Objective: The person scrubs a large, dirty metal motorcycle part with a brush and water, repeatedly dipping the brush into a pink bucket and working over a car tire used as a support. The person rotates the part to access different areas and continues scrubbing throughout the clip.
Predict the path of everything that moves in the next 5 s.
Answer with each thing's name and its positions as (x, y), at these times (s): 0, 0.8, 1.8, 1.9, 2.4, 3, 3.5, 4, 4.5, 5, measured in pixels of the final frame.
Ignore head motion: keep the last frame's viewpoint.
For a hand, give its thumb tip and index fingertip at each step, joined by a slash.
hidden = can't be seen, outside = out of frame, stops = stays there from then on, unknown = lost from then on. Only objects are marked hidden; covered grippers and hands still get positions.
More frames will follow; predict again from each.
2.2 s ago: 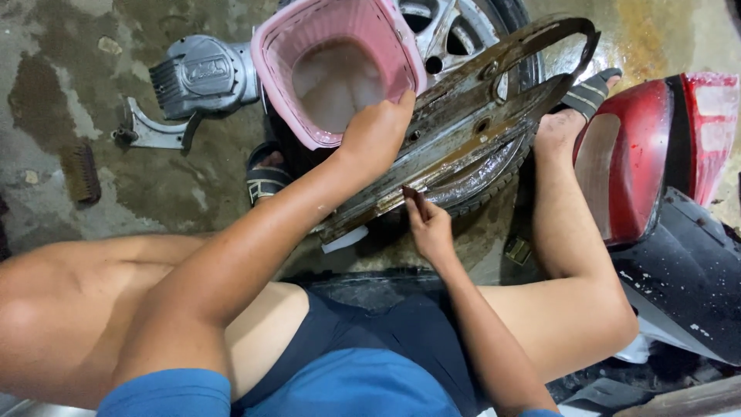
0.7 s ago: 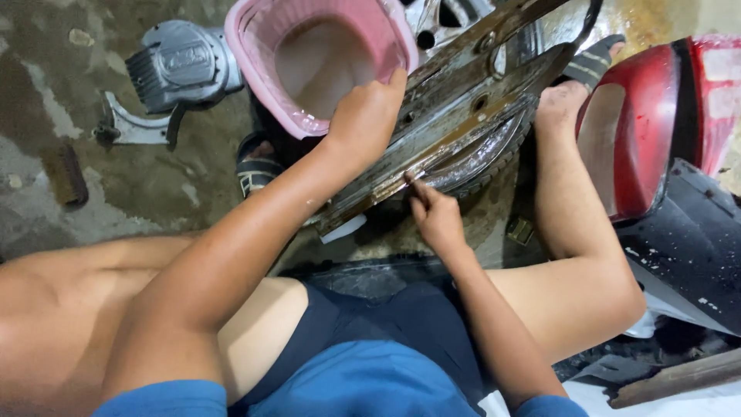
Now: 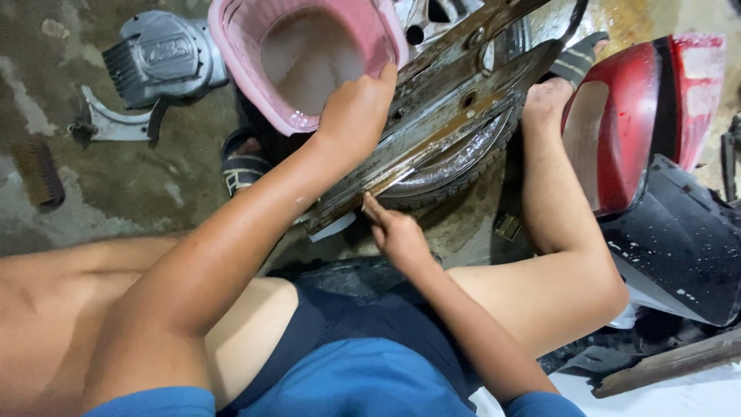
folded brown sandpaper: (372, 204) (402, 185) (400, 191) (411, 173) (413, 184) (411, 175) (374, 199) (397, 189) (409, 173) (370, 201)
right hand: (380, 229)/(364, 194) (405, 205)/(393, 176) (397, 207)/(389, 189) (406, 191)/(402, 169) (411, 198)/(407, 189) (412, 197)/(403, 174) (373, 219)/(364, 195) (390, 200)/(385, 187) (405, 194)/(400, 170) (365, 213)/(364, 190)

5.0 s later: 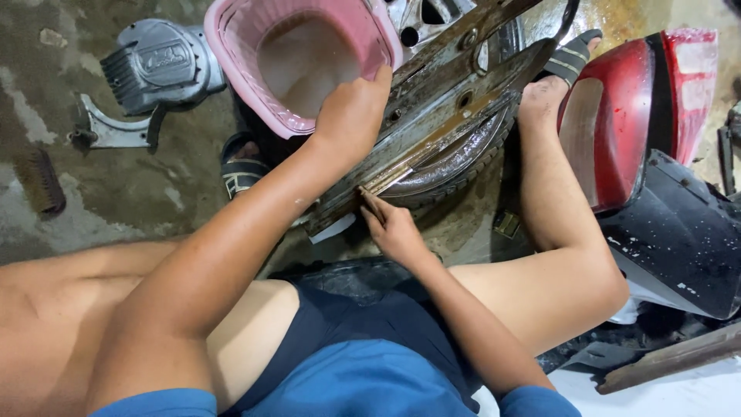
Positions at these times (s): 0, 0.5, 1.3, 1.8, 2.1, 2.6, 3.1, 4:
folded brown sandpaper: (368, 199) (388, 180) (381, 200) (380, 199) (379, 203) (373, 202) (369, 200) (397, 194)
right hand: (363, 211)/(362, 189) (395, 198)/(385, 170) (380, 203)/(389, 218) (377, 202)/(387, 222) (377, 207)/(385, 226) (372, 206)/(370, 221) (367, 203)/(381, 224) (409, 217)/(390, 184)

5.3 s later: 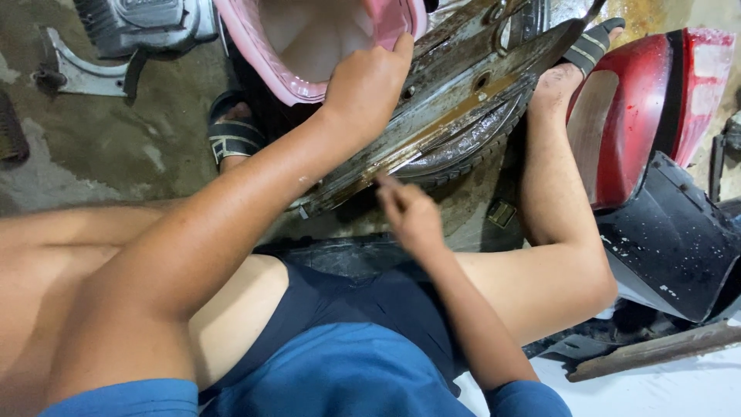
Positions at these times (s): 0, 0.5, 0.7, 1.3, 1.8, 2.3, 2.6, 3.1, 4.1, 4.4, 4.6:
long rusty metal chain guard: (449, 91) (453, 94) (455, 95) (458, 93) (457, 94) (455, 96) (458, 100) (444, 103) (426, 98) stops
folded brown sandpaper: (386, 183) (376, 183) (400, 163) (417, 155) (426, 172) (430, 167) (434, 168) (437, 165) (477, 121) (464, 113) (463, 115)
left hand: (368, 82)/(396, 50) (380, 80)/(400, 50) (376, 81)/(401, 54) (382, 73)/(401, 54) (386, 74)/(400, 53) (386, 67)/(409, 39) (405, 83)/(429, 49) (384, 88)/(398, 75) (367, 82)/(368, 56) (371, 89)/(370, 61) (341, 94)/(373, 61)
right hand: (381, 194)/(379, 176) (369, 196)/(369, 174) (394, 178)/(395, 157) (407, 168)/(412, 144) (413, 180)/(418, 162) (417, 176)/(422, 160) (424, 173)/(428, 158) (428, 169)/(431, 156) (483, 157)/(481, 128) (468, 126)/(463, 112) (460, 157)/(446, 118)

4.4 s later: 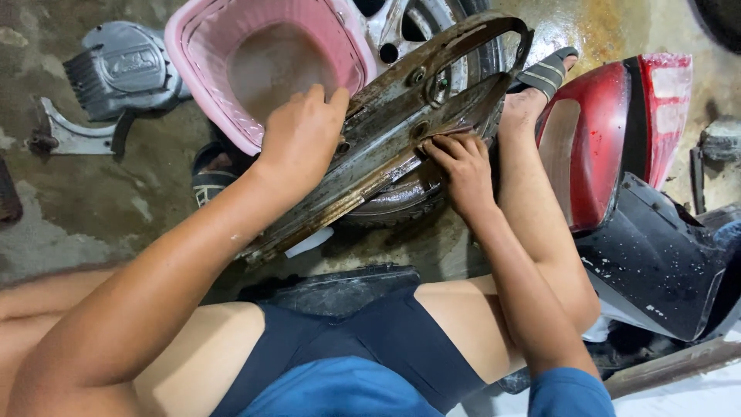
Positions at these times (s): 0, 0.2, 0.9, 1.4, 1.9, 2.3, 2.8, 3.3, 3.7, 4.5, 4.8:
folded brown sandpaper: (428, 147) (429, 149) (422, 169) (421, 172) (426, 156) (432, 153) (408, 168) (401, 172) (437, 149) (410, 171) (425, 164)
left hand: (333, 135)/(328, 112) (306, 141)/(331, 111) (323, 124)/(334, 113) (326, 124)/(336, 114) (320, 130)/(336, 110) (319, 129)/(337, 112) (322, 124)/(337, 106) (325, 117)/(341, 101) (319, 126)/(340, 102) (331, 134)/(343, 91) (325, 130)/(342, 88)
right hand: (433, 159)/(427, 146) (431, 187)/(413, 153) (417, 195)/(400, 174) (427, 200)/(416, 163) (430, 179)/(425, 148) (433, 163)/(435, 164) (413, 181)/(412, 174) (400, 190)/(399, 166) (432, 176)/(429, 152) (415, 188)/(407, 167) (423, 175)/(421, 156)

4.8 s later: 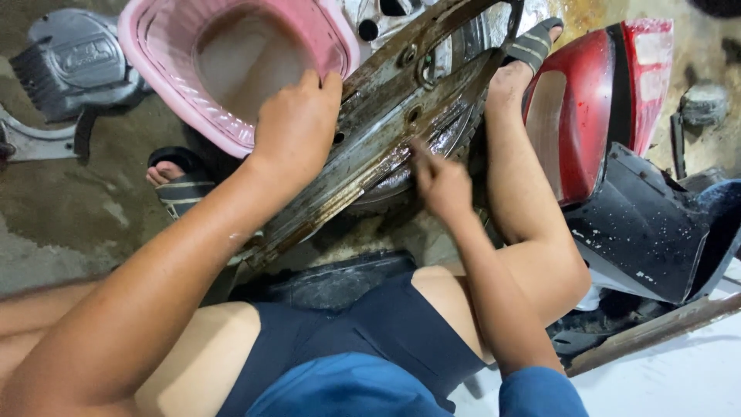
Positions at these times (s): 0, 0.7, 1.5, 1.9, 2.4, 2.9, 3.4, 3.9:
long rusty metal chain guard: (381, 127) (383, 127) (380, 129) (372, 130) (379, 127) (375, 133) (357, 129) (349, 124)
folded brown sandpaper: (418, 148) (406, 153) (398, 166) (400, 165) (400, 162) (398, 167) (387, 165) (391, 167)
left hand: (315, 119)/(330, 74) (319, 117)/(329, 86) (310, 117)/(331, 86) (321, 101)/(331, 91) (329, 119)/(332, 96) (327, 105)/(335, 96) (313, 91)/(321, 88) (312, 93)/(321, 81)
right hand: (417, 161)/(414, 141) (405, 168)/(401, 150) (389, 177)/(387, 156) (403, 163)/(398, 176) (404, 163)/(397, 175) (400, 168)/(395, 179) (380, 174)/(382, 183) (383, 171)/(387, 183)

